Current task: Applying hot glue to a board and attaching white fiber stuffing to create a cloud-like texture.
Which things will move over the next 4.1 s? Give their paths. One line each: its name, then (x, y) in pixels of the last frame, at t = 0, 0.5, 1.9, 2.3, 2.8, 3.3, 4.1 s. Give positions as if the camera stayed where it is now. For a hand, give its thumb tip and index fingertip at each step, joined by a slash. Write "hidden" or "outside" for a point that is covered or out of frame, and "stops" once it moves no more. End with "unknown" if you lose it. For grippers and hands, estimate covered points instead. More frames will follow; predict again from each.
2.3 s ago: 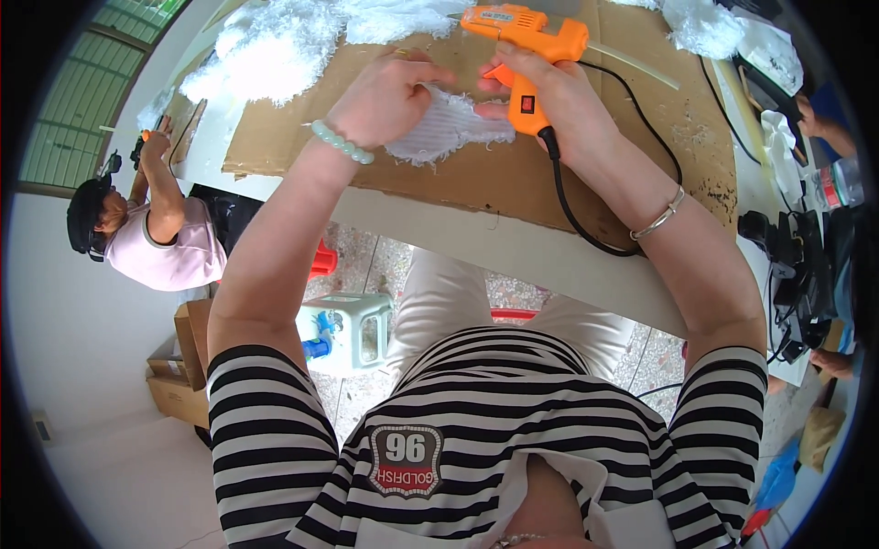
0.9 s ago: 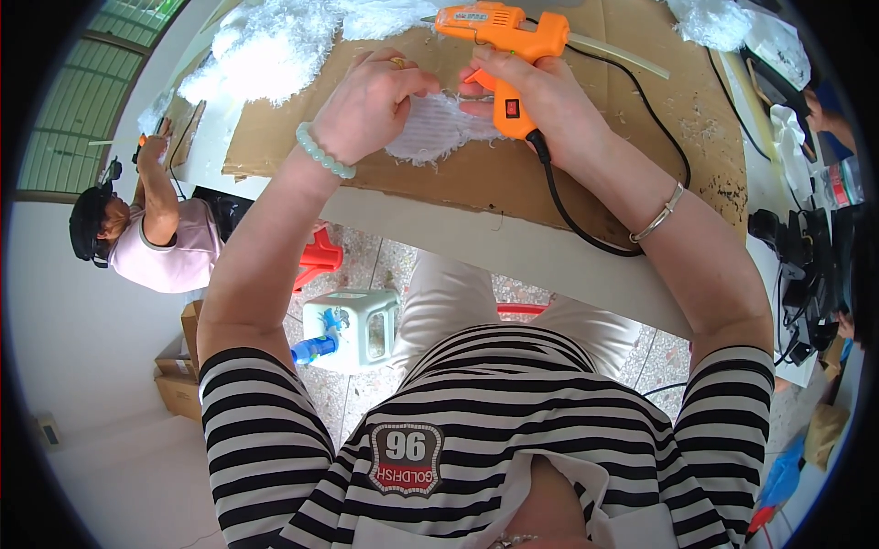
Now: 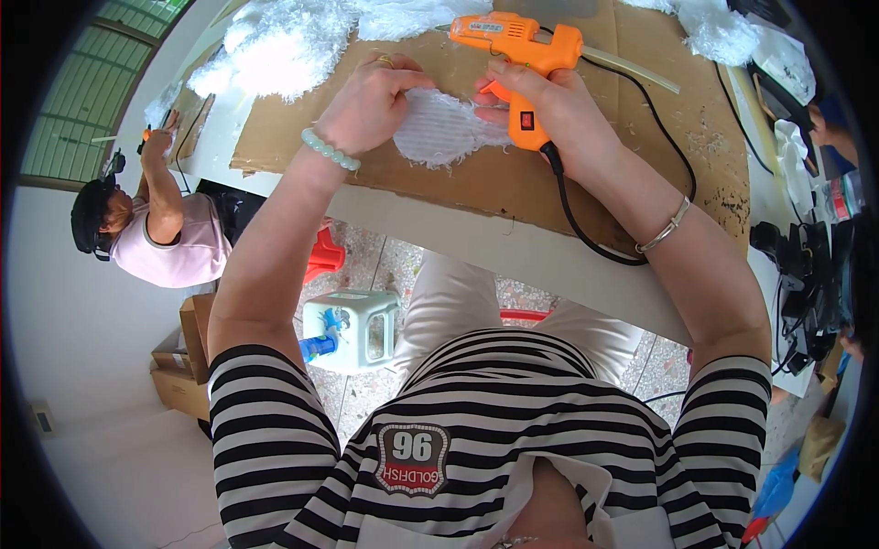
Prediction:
orange hot glue gun: (523, 48) (524, 46) (627, 118) (618, 112) (618, 114) (621, 122) (568, 113)
left hand: (395, 94)/(429, 86) (385, 101)/(418, 86) (505, 193)/(505, 157) (508, 193)/(506, 158) (505, 189)/(505, 157) (435, 142)/(462, 118) (426, 140)/(450, 115)
right hand: (496, 65)/(485, 67) (494, 65)/(486, 68) (613, 155)/(607, 141) (603, 151)/(603, 137) (607, 152)/(614, 153) (609, 158)/(618, 159) (560, 155)/(571, 146)

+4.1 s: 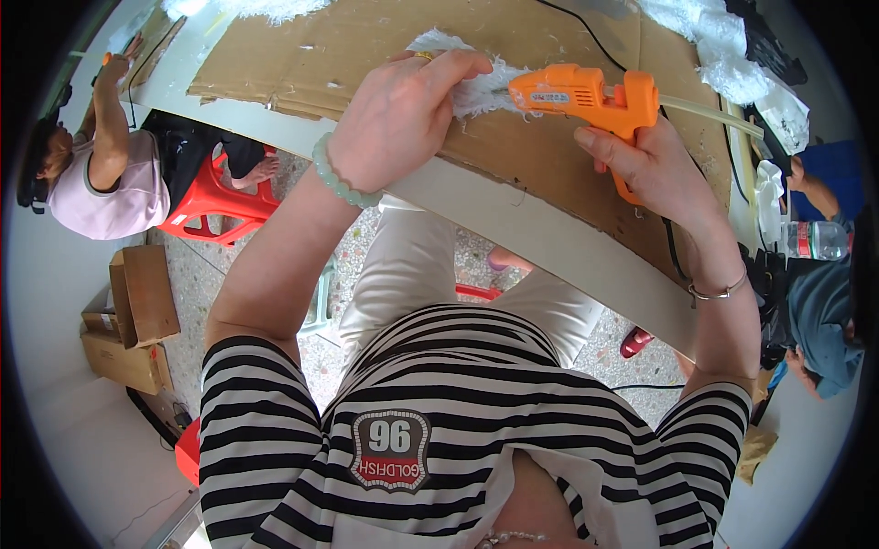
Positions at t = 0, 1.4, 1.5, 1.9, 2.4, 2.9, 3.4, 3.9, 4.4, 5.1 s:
orange hot glue gun: (597, 100) (673, 108) (674, 108) (670, 112) (683, 104) (681, 106) (682, 107) (679, 107) (678, 108) (670, 106)
white furry fabric piece: (478, 82) (500, 79) (498, 79) (516, 83) (480, 72) (484, 75) (500, 82) (512, 80) (490, 76) (485, 67)
left hand: (440, 87)/(478, 67) (534, 112)/(548, 81) (539, 102)/(558, 79) (502, 84)/(522, 72) (536, 81)/(529, 75) (507, 75)/(536, 69) (485, 68)/(509, 68) (500, 87)/(503, 81) (482, 64)/(475, 50) (476, 70)/(469, 57)
right hand: (582, 137)/(588, 132) (666, 121)/(645, 127) (663, 122)/(643, 127) (657, 119)/(635, 128) (663, 106)/(641, 117) (664, 108)/(638, 110) (667, 110)/(641, 124) (665, 115)/(640, 133) (664, 117)/(638, 135) (657, 118)/(633, 133)

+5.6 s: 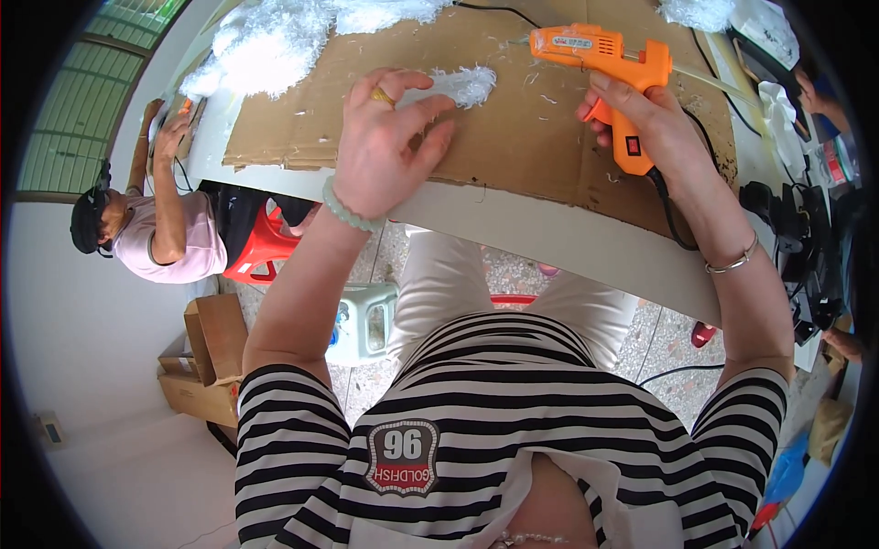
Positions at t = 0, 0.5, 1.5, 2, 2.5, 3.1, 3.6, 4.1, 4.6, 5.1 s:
orange hot glue gun: (610, 58) (611, 58) (613, 60) (545, 41) (519, 53) (515, 61) (512, 71) (497, 74) (471, 73) (462, 68)
white furry fabric piece: (442, 89) (446, 91) (429, 94) (420, 94) (416, 97) (411, 99) (407, 100) (401, 98) (392, 99) (404, 107)
left hand: (441, 123)/(445, 98) (456, 127)/(444, 91) (412, 108)/(395, 85) (423, 150)/(427, 130) (423, 161)/(426, 137) (375, 140)/(383, 109) (375, 139)/(381, 110) (361, 132)/(379, 111) (364, 144)/(370, 124) (381, 162)/(383, 140)
right hand: (596, 75)/(587, 99) (597, 79)/(589, 100) (605, 77)/(596, 98) (553, 68)/(545, 74) (523, 83)/(518, 63) (522, 93)/(520, 76) (520, 103)/(516, 84) (503, 110)/(507, 92) (476, 107)/(481, 90) (467, 98)/(481, 94)

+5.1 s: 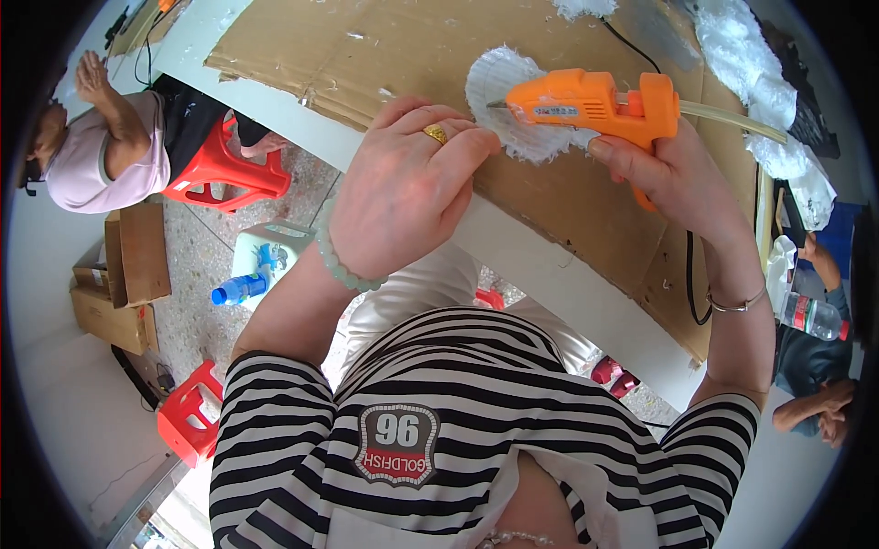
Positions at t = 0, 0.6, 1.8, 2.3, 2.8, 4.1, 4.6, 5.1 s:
orange hot glue gun: (604, 110) (599, 90) (606, 81) (600, 90) (602, 90) (616, 81) (619, 80) (608, 77)
right hand: (599, 150)/(600, 143) (591, 130)/(591, 122) (596, 110)/(603, 114) (593, 127)/(593, 120) (591, 127)/(601, 120) (604, 114)/(612, 110) (610, 116)/(617, 115) (597, 110)/(605, 107)

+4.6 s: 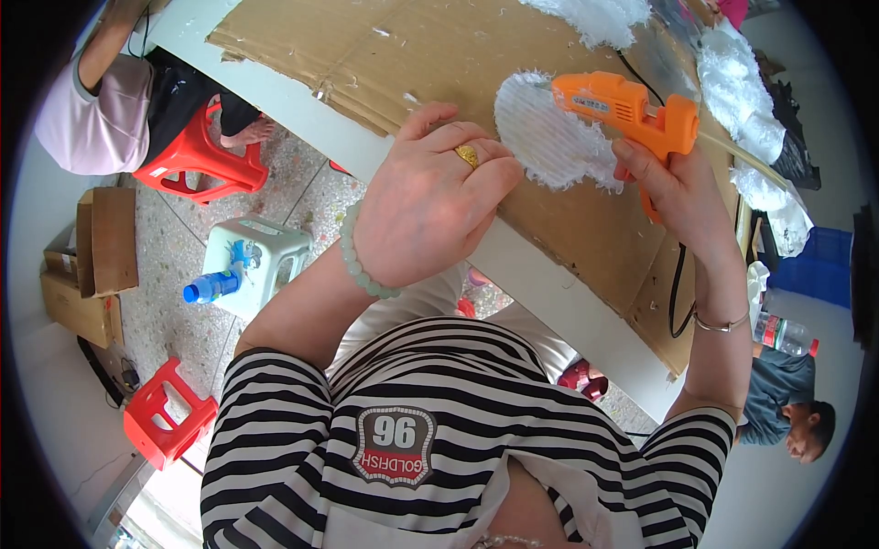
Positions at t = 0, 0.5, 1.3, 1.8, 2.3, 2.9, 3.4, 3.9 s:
orange hot glue gun: (633, 114) (625, 111) (657, 141) (608, 120) (614, 124) (662, 151) (686, 162) (680, 162)
right hand: (621, 148)/(624, 145) (612, 142)/(617, 138) (649, 165)/(637, 175) (593, 148)/(588, 152) (601, 155)/(600, 161) (650, 174)/(638, 188) (683, 180)/(656, 186) (677, 177)/(645, 191)

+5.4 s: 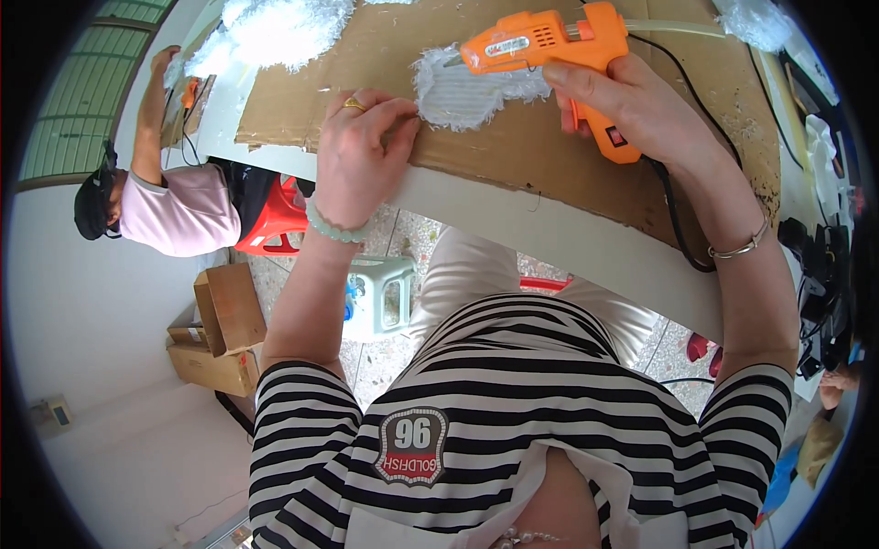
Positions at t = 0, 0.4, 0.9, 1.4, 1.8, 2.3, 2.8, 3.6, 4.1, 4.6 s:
orange hot glue gun: (556, 48) (518, 75) (511, 80) (531, 81) (595, 20) (606, 15) (607, 17) (600, 16) (612, 19) (614, 17)
white furry fabric piece: (474, 88) (465, 95) (467, 96) (467, 85) (486, 83) (485, 84) (488, 83) (486, 78) stops
left hand: (406, 121)/(411, 110) (417, 112)/(412, 108) (419, 109)/(418, 97) (427, 104)/(423, 94) (429, 93)/(427, 93) (449, 117)/(438, 101) (445, 97)/(444, 90) (454, 102)/(455, 89) (473, 96)/(474, 86) (469, 80)/(466, 63)
right hand: (546, 70)/(554, 96) (508, 106)/(529, 116) (503, 116)/(526, 113) (528, 118)/(552, 115) (599, 47)/(613, 76) (603, 24)/(610, 55) (597, 19)/(597, 44) (590, 16)/(588, 37) stops

